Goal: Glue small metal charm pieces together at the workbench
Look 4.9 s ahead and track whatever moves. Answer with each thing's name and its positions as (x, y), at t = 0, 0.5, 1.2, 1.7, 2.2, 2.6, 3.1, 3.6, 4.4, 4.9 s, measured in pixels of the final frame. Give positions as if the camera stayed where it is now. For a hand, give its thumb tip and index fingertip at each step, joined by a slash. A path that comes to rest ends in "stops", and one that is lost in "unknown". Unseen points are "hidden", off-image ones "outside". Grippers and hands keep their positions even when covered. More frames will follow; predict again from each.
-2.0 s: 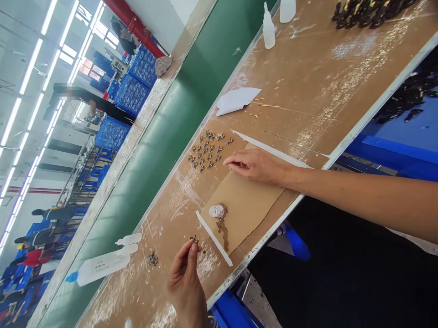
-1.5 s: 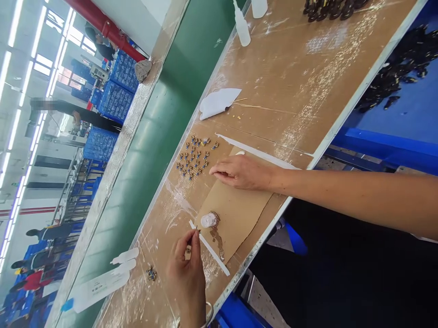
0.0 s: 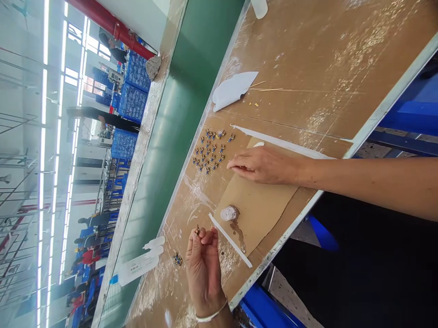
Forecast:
small gold and dark metal charm: (198, 231) (220, 214) (220, 212) (210, 239) (222, 258) (222, 255) (222, 255) (222, 254) (223, 254) (219, 254)
left hand: (197, 235)/(198, 234) (217, 219)/(218, 216) (219, 216)/(220, 215) (208, 244)/(206, 244) (219, 263)/(219, 264) (219, 260)/(219, 261) (220, 261)/(219, 261) (220, 261)/(219, 261) (221, 258)/(221, 257) (218, 257)/(218, 256)

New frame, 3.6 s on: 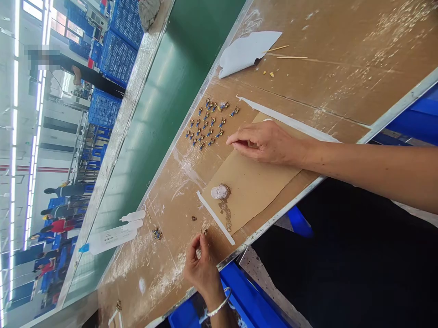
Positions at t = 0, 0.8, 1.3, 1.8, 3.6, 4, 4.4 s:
small gold and dark metal charm: (205, 231) (206, 231) (202, 231) (200, 230) (264, 299) (249, 292) (255, 291)
tiny dark metal charm piece: (206, 231) (206, 230) (202, 230) (201, 229) (263, 296) (250, 289) (255, 288)
left hand: (202, 237)/(201, 237) (204, 235)/(204, 234) (200, 233)/(200, 233) (199, 233)/(199, 234) (252, 309)/(266, 313) (248, 305)/(247, 297) (250, 299)/(252, 292)
right hand: (236, 143)/(229, 150) (237, 144)/(230, 148) (237, 144)/(228, 150) (236, 145)/(230, 148) (272, 299)/(260, 298) (257, 275)/(251, 274) (261, 292)/(254, 291)

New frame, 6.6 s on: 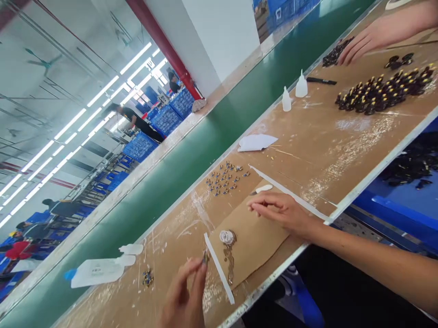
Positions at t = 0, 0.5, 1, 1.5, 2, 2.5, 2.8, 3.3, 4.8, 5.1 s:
small gold and dark metal charm: (205, 258) (204, 192) hidden hidden hidden hidden hidden hidden hidden hidden
small gold and dark metal charm: hidden hidden hidden hidden hidden hidden hidden hidden (169, 305) (200, 278)
tiny dark metal charm piece: hidden hidden hidden (196, 268) (191, 275) (204, 287) (207, 285) (208, 284) stops
left hand: (201, 267)/(198, 263) (199, 189)/(200, 192) (184, 209)/(183, 211) (195, 275)/(198, 273) (176, 314)/(168, 295) (207, 301)/(201, 286) (209, 302)/(204, 290) (208, 304)/(209, 288) (165, 313)/(165, 307) (196, 282)/(194, 278)
right hand: (255, 207)/(250, 212) (252, 193)/(245, 195) (252, 194)/(247, 196) (252, 198)/(249, 198) (252, 198)/(249, 198) (252, 199)/(250, 199) (252, 199)/(250, 200) (252, 201)/(250, 201) (251, 199)/(249, 200) (253, 196)/(249, 198)

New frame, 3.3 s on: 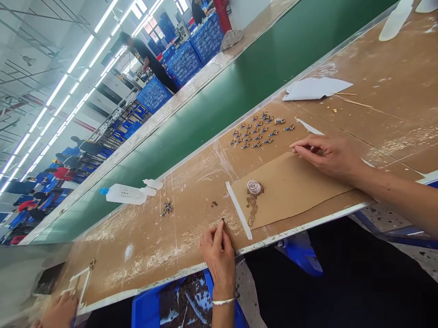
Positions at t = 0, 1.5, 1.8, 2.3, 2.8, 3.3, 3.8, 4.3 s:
small gold and dark metal charm: hidden (190, 226) (223, 212) (233, 199) (244, 182) (247, 178) (248, 179) (235, 187)
left hand: (222, 233)/(224, 222) (187, 230)/(186, 227) (221, 213)/(216, 211) (230, 198)/(227, 203) (245, 183)/(238, 184) (249, 179)/(242, 182) (250, 180)/(242, 182) (236, 187)/(226, 189)
right hand: (297, 149)/(290, 152) (298, 146)/(291, 149) (301, 144)/(292, 147) (303, 143)/(294, 148) (302, 144)/(292, 149) (304, 142)/(294, 149) (303, 142)/(294, 147) (307, 141)/(296, 146)

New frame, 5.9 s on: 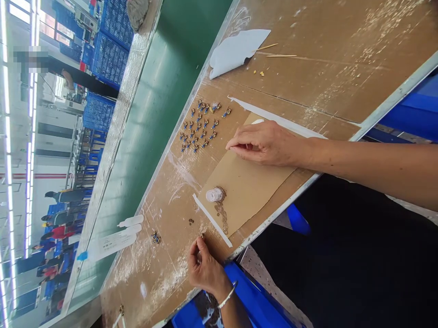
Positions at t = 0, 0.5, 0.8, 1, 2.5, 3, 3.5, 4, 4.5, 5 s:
small gold and dark metal charm: hidden hidden hidden (199, 240) (252, 308) (255, 306) (210, 261) (185, 158) hidden hidden
tiny dark metal charm piece: (203, 235) (203, 235) (201, 238) (200, 240) (251, 305) (253, 304) (210, 260) (186, 158) hidden hidden
right hand: (234, 149)/(232, 155) (235, 148)/(232, 155) (234, 149)/(231, 154) (235, 147)/(231, 152) (259, 298)/(247, 296) (262, 298)/(251, 300) (241, 215)/(226, 214) (231, 145)/(222, 148) (231, 147)/(224, 149) (232, 149)/(228, 149)

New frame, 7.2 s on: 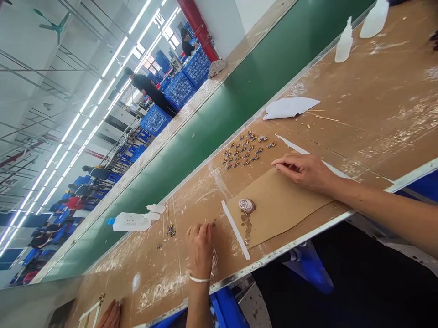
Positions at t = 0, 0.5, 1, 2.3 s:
tiny dark metal charm piece: (220, 235) (225, 242) (227, 241) (223, 243)

